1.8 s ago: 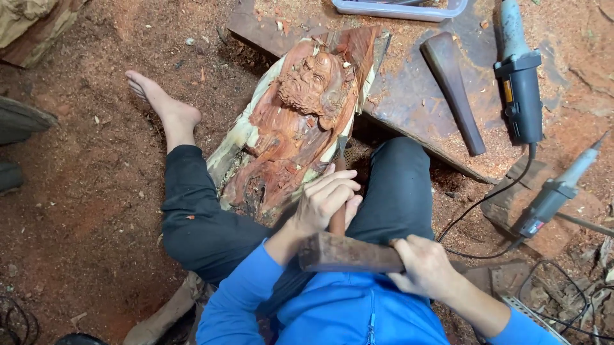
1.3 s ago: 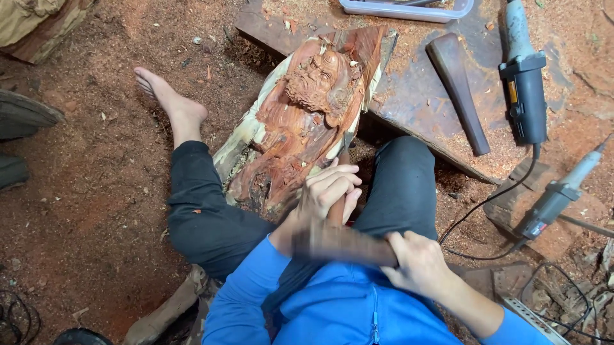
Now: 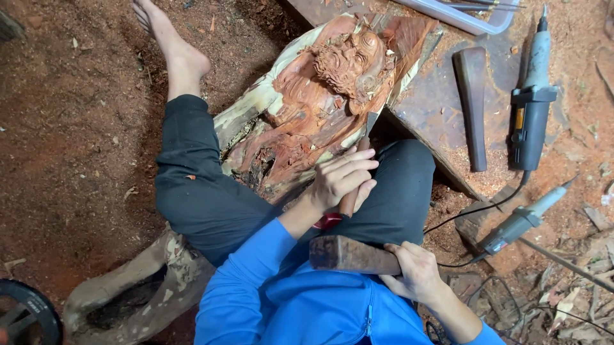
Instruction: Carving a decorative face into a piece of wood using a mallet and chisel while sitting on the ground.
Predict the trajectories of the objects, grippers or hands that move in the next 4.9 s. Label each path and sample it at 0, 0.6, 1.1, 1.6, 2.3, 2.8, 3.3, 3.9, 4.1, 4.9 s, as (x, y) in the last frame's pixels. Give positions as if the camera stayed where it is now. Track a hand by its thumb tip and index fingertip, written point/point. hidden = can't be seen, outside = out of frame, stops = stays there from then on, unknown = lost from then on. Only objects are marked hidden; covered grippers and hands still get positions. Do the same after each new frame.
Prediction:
wooden-handled chisel: (359, 163) (355, 157) (356, 155) (356, 153) (351, 166) (355, 162) (371, 146) (390, 164) (388, 164) (392, 176)
square-headed wooden mallet: (372, 260) (362, 257) (351, 268) (352, 225) (361, 218) (365, 217) (386, 220) (479, 270) (439, 255) (458, 260)
left hand: (372, 175)/(373, 172) (366, 169)/(366, 167) (367, 162)/(367, 164) (367, 160)/(367, 161) (374, 166)/(367, 166) (373, 163)/(369, 165) (394, 164)/(394, 162) (433, 178)/(406, 183) (427, 176)/(401, 184) (428, 197)/(412, 198)
right hand: (381, 266)/(385, 244) (372, 269)/(379, 244) (371, 271)/(375, 241) (374, 251)/(381, 228) (374, 247)/(383, 227) (377, 245)/(388, 227) (391, 247)/(398, 227) (450, 261)/(465, 243) (426, 255)/(441, 244) (428, 261)/(438, 257)

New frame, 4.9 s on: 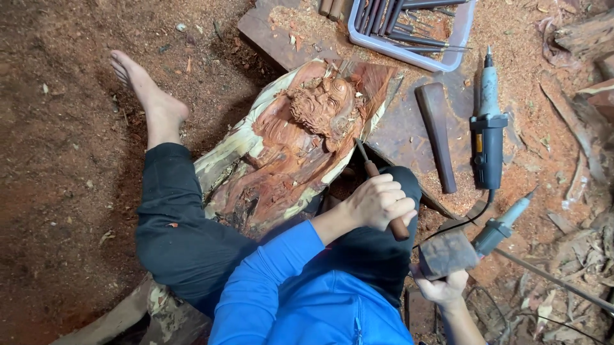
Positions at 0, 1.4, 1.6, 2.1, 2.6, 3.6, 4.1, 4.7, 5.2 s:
wooden-handled chisel: (380, 189) (443, 271) (424, 270) (412, 116) (405, 144) (411, 280) (373, 297) (366, 278) (362, 268)
square-headed wooden mallet: (443, 265) (405, 237) (404, 241) (409, 256) (412, 252) (414, 244) (401, 244) (388, 231) (407, 241)
left hand: (414, 207)/(400, 209) (441, 332)/(420, 340) (422, 319)/(402, 335) (451, 126)/(432, 127) (454, 156)/(421, 161) (431, 306)/(417, 318) outside/(363, 328) (386, 338)/(403, 329) (367, 283)/(378, 270)
right hand: (416, 268)/(425, 264) (397, 261)/(405, 245) (391, 257)/(399, 239) (392, 268)/(402, 256) (396, 267)/(404, 265) (399, 259)/(408, 258) (385, 256)/(398, 246) (379, 254)/(389, 250) (389, 254)/(401, 250)

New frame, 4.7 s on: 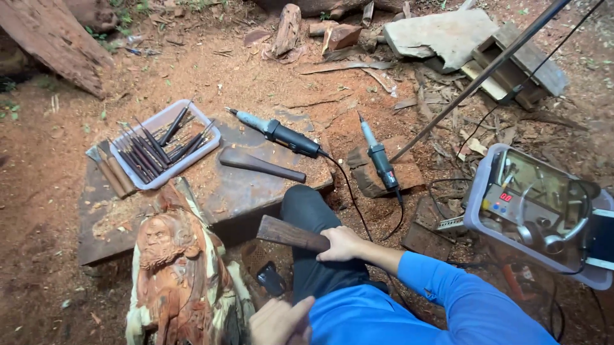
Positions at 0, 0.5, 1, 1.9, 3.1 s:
wooden-handled chisel: (285, 297) (305, 287) (309, 287) (239, 231) (233, 246)
square-headed wooden mallet: (309, 241) (335, 225) (359, 217) (302, 186) (313, 185)
left hand: (313, 317)/(312, 297) (320, 290)/(312, 275) (324, 282)/(312, 273) (249, 202)/(243, 194) (247, 223)/(241, 210)
right hand: (322, 259)/(328, 246) (337, 247)/(343, 233) (360, 237)/(368, 229) (309, 208)/(297, 187) (318, 218)/(310, 202)

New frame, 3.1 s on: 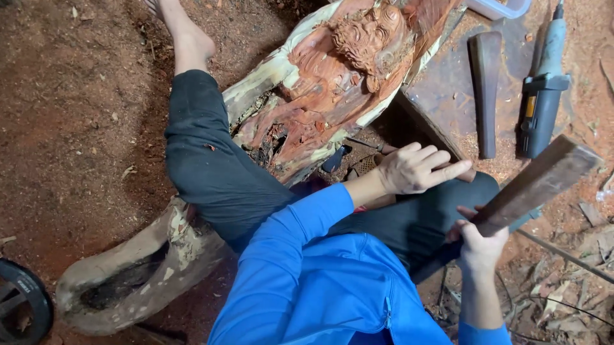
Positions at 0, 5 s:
square-headed wooden mallet: (504, 209) (484, 213)
left hand: (450, 166)/(471, 158) (396, 129)/(396, 113)
right hand: (458, 224)/(474, 207) (476, 204)/(488, 195)

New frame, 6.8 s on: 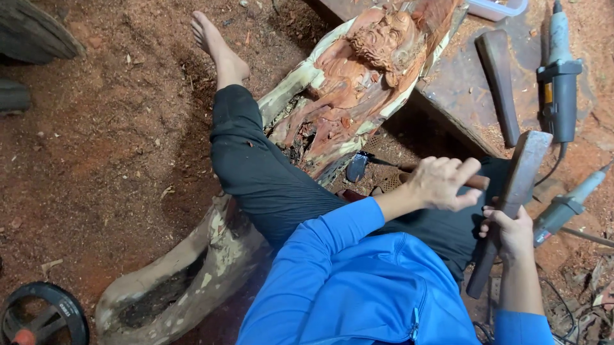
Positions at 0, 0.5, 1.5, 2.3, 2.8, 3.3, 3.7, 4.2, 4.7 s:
wooden-handled chisel: (427, 171) (424, 154) (418, 135) (424, 155) (413, 136) (409, 140) (410, 159) (408, 184) (394, 212)
square-headed wooden mallet: (505, 211) (543, 193) (512, 174) (491, 194) (516, 165) (506, 167) (496, 174) (463, 188) (454, 191)
left hand: (476, 190)/(469, 168) (470, 163)/(462, 145) (466, 134)/(454, 121) (477, 162)/(471, 146) (463, 132)/(453, 112) (458, 132)/(450, 117) (461, 163)/(454, 157) (465, 191)/(450, 182) (418, 234)/(428, 227)
right hand: (494, 213)/(497, 201) (521, 210)/(527, 188) (487, 198)/(495, 181) (472, 204)/(481, 194) (499, 189)/(510, 164) (492, 192)/(503, 172) (474, 199)/(480, 173) (445, 206)/(457, 190) (441, 189)/(445, 188)

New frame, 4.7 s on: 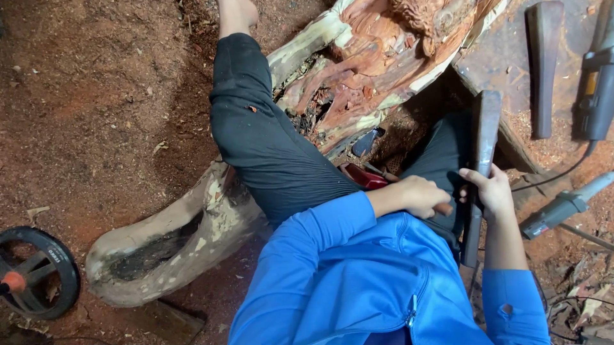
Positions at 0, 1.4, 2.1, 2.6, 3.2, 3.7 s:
wooden-handled chisel: (408, 187) (404, 179) (419, 185) (457, 101) (444, 96) (442, 100)
square-headed wooden mallet: (480, 177) (479, 179) (489, 178) (522, 189) (542, 136) (535, 144)
left hand: (429, 214)/(440, 209) (435, 209)/(423, 193) (459, 208)/(462, 187) (530, 108)/(524, 85) (508, 95)/(511, 76) (511, 102)/(504, 86)
right hand: (465, 172)/(470, 171) (461, 174)/(469, 174) (477, 183)/(475, 175) (487, 212)/(501, 192) (505, 162)/(511, 148) (494, 171)/(503, 156)

